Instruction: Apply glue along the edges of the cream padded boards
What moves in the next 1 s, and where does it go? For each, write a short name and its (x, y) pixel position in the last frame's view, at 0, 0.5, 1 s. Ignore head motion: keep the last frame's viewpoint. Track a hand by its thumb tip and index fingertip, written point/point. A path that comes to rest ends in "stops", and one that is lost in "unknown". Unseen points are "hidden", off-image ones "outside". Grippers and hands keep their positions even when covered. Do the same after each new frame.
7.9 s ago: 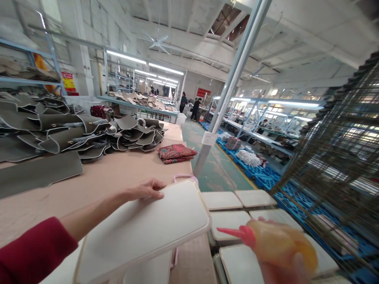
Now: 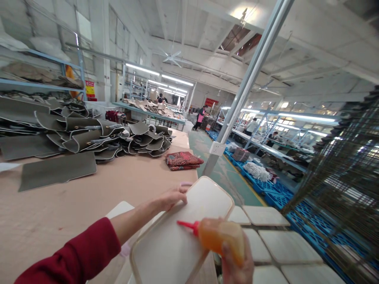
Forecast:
glue squeeze bottle with red nozzle: (218, 236) (254, 239) (300, 243)
cream padded board: (178, 235) (176, 218) (162, 234)
left hand: (185, 204)/(195, 198) (178, 198)/(192, 193) (174, 208)/(187, 213)

